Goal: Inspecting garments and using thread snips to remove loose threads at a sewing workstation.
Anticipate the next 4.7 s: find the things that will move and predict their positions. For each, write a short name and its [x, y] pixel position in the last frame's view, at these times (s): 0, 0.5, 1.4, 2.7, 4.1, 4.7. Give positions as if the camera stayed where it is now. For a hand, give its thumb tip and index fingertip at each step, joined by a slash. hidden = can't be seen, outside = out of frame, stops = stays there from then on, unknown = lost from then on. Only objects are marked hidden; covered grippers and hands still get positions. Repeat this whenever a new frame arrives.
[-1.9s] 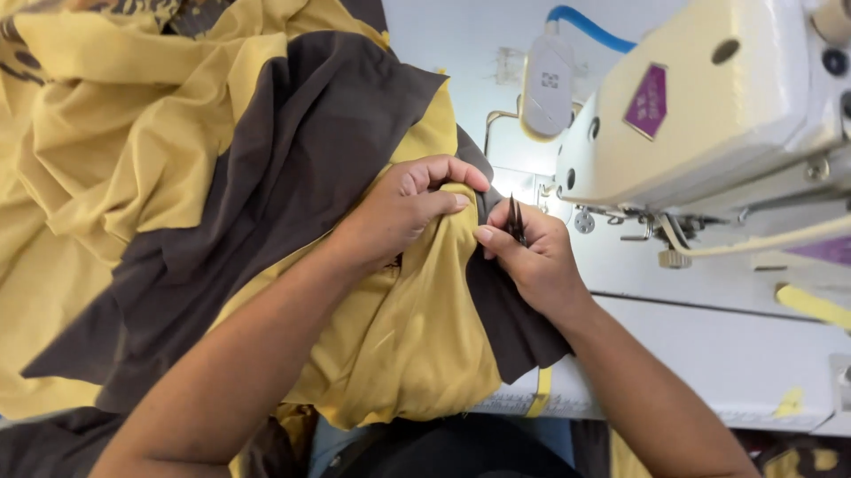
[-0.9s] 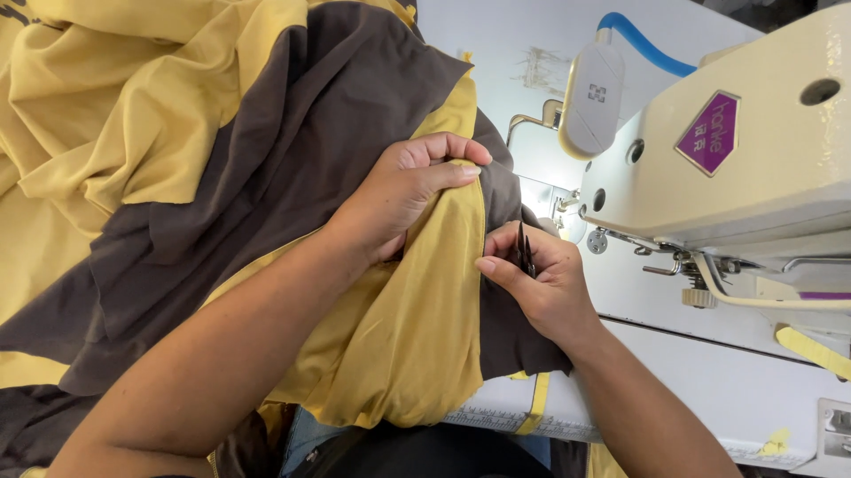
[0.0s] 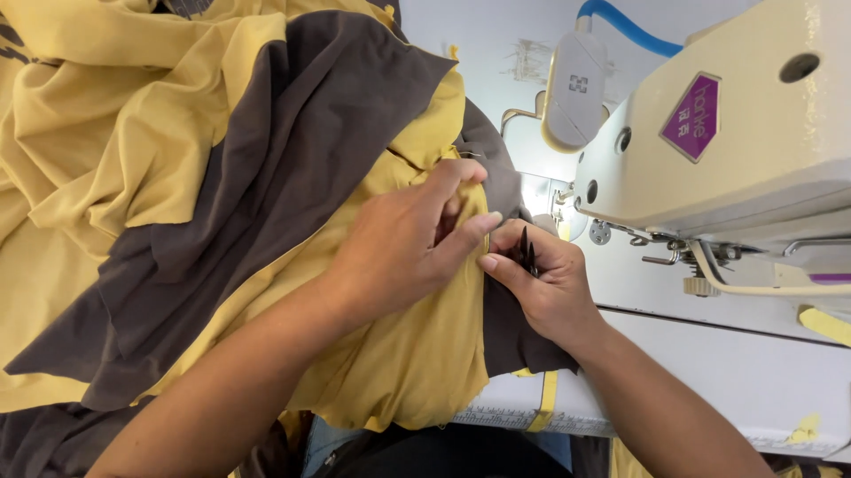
black thread snips: [527, 252] [539, 251] [512, 273] stops
left hand: [487, 216]/[475, 184] [484, 213]/[487, 208] [479, 215]/[488, 204] [480, 214]/[490, 203] stops
right hand: [484, 256]/[496, 266] [505, 247]/[503, 254] [509, 241]/[474, 278] stops

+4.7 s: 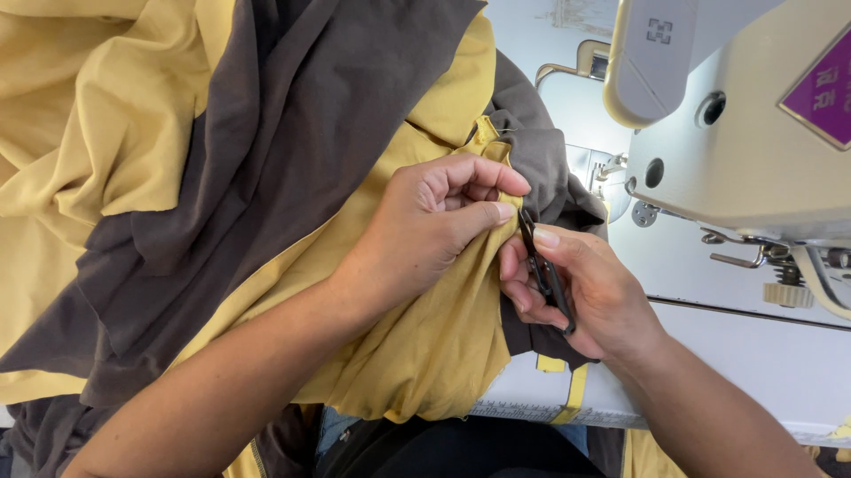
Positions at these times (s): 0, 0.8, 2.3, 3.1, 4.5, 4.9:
black thread snips: [544, 271] [545, 271] [546, 274] [551, 274] [579, 227] [578, 223]
left hand: [508, 209]/[526, 194] [510, 208]/[527, 193] [509, 211]/[529, 197] [510, 210]/[526, 193] [508, 221]/[532, 206] [522, 223]/[529, 209]
right hand: [540, 233]/[504, 275] [535, 228]/[515, 279] [535, 230]/[523, 282] [547, 236]/[510, 279] [539, 222]/[543, 237] [537, 217]/[545, 238]

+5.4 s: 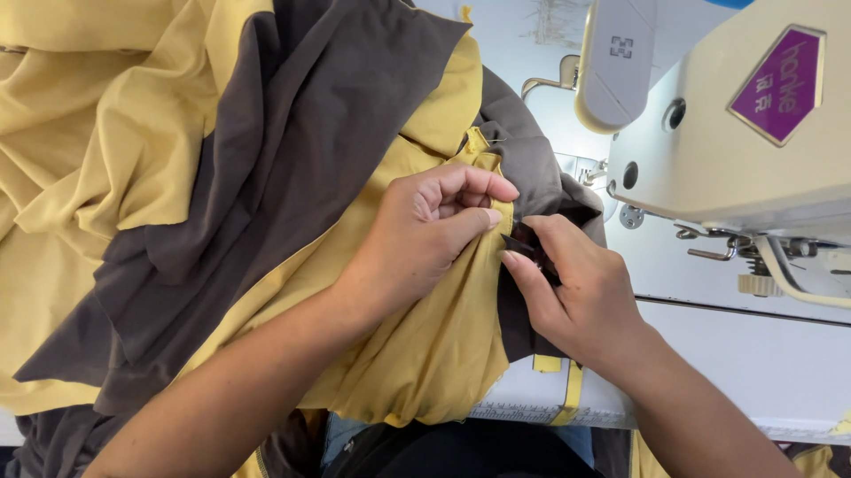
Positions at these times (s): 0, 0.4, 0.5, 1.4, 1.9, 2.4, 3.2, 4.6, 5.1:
yellow and dark gray shirt: [410, 311] [411, 315] [411, 314] [401, 310] [410, 377] [410, 349] [417, 334] [430, 334] [421, 294]
black thread snips: [532, 252] [533, 243] [533, 242] [525, 263] [597, 431] [555, 372] [555, 367] [558, 369] [582, 348]
left hand: [494, 214]/[514, 200] [496, 217]/[517, 202] [496, 218]/[518, 203] [487, 183]/[502, 167] [486, 285]/[484, 256] [513, 265]/[504, 209] [507, 296]/[504, 204] [488, 241]/[499, 222] [436, 351]/[440, 326]
right hand: [516, 254]/[520, 235] [516, 246]/[522, 242] [516, 246]/[522, 243] [495, 272]/[510, 244] [556, 430]/[550, 380] [525, 368]/[519, 330] [539, 355]/[516, 320] [536, 361]/[524, 324] [562, 340]/[558, 317]

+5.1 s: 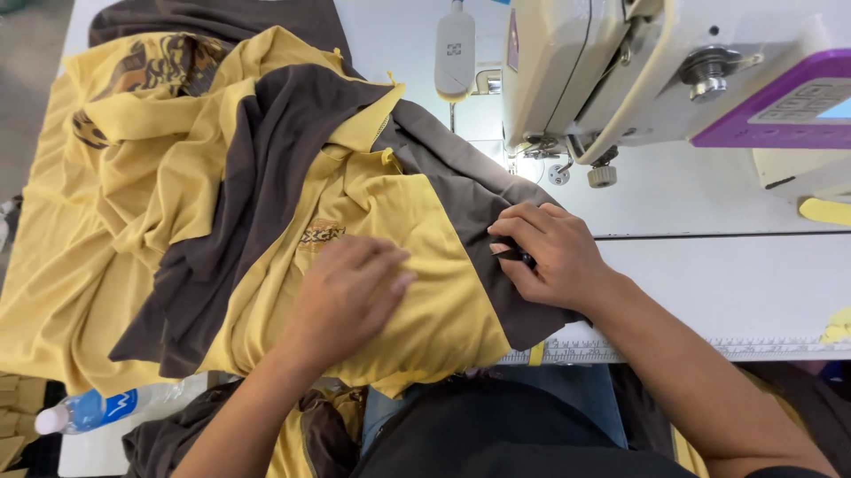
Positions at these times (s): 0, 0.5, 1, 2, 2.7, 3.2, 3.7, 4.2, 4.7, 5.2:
yellow and dark gray shirt: [386, 232] [384, 252] [397, 257] [386, 276] [388, 270] [388, 266] [389, 262] [394, 261] [392, 255] [391, 251]
black thread snips: [513, 254] [528, 297] [542, 342] [481, 220] [494, 252] [498, 250] [498, 246] [497, 233] stops
left hand: [406, 277]/[409, 261] [391, 151]/[373, 130] [421, 158]/[416, 113] [459, 218]/[422, 139] [461, 246]/[415, 139] [447, 197]/[419, 142] [459, 221]/[422, 138] [434, 187]/[428, 153] [414, 176]/[412, 140] [421, 171]/[417, 146]
right hand: [494, 248]/[492, 235] [537, 341]/[497, 326] [534, 337]/[509, 297] [479, 211]/[447, 186] [496, 228]/[450, 224] [498, 228]/[453, 227] [496, 225]/[458, 222] [507, 221]/[460, 205] [508, 222]/[460, 204] [506, 222]/[455, 194]

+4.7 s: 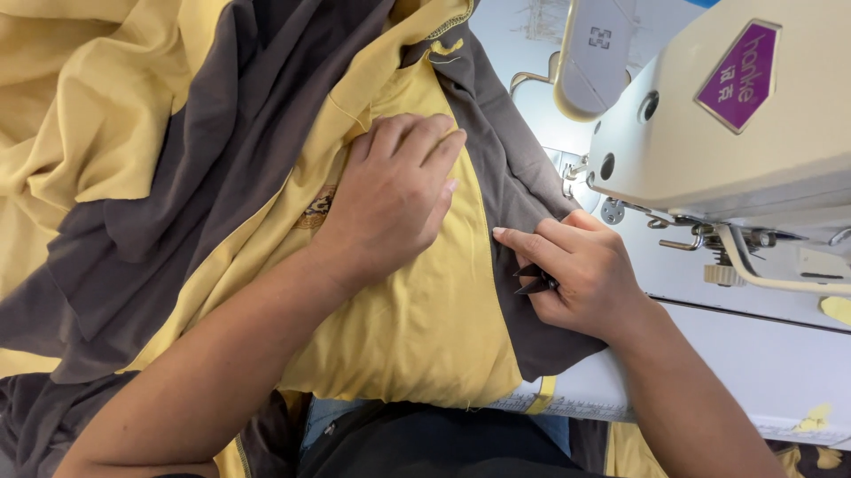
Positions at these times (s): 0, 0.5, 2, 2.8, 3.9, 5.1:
yellow and dark gray shirt: [399, 279] [401, 276] [400, 287] [408, 292] [396, 262] [403, 296]
black thread snips: [536, 280] [534, 277] [521, 257] [524, 274] [560, 221] [566, 398]
left hand: [450, 183]/[460, 135] [465, 183]/[469, 149] [469, 213]/[476, 166] [483, 204]/[478, 191] [431, 141]/[435, 151] [507, 270]/[491, 141]
right hand: [551, 268]/[500, 234] [547, 267]/[499, 222] [538, 245]/[503, 202] [497, 269]/[511, 243] [508, 216]/[500, 226] [514, 405]/[512, 419]

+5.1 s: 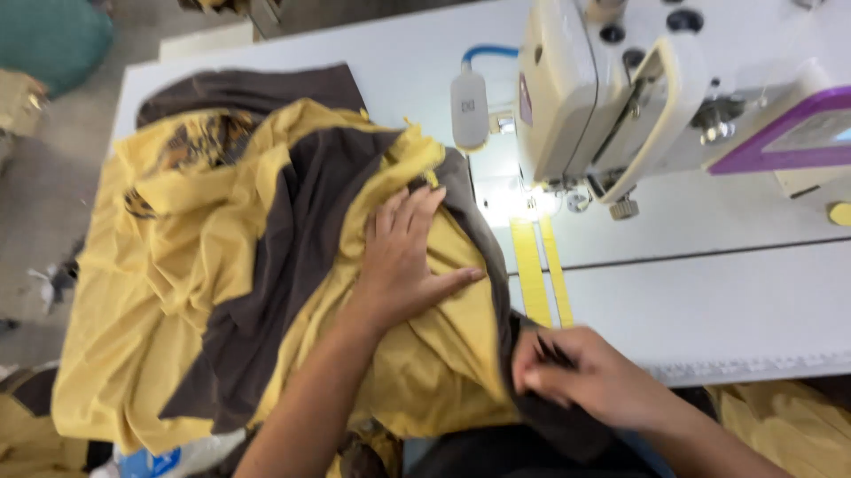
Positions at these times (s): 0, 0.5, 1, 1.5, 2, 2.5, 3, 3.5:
yellow and dark gray shirt: [412, 312] [400, 295] [424, 325] [390, 339] [404, 293] [413, 295] stops
black thread snips: [553, 355] [753, 342] outside hidden hidden hidden hidden hidden
left hand: [483, 274]/[444, 194] [495, 335]/[496, 301] [454, 241]/[425, 218] [312, 190]/[312, 214] [304, 191]/[305, 205] [308, 194]/[309, 214] [305, 195]/[316, 207] [588, 389]/[566, 323]

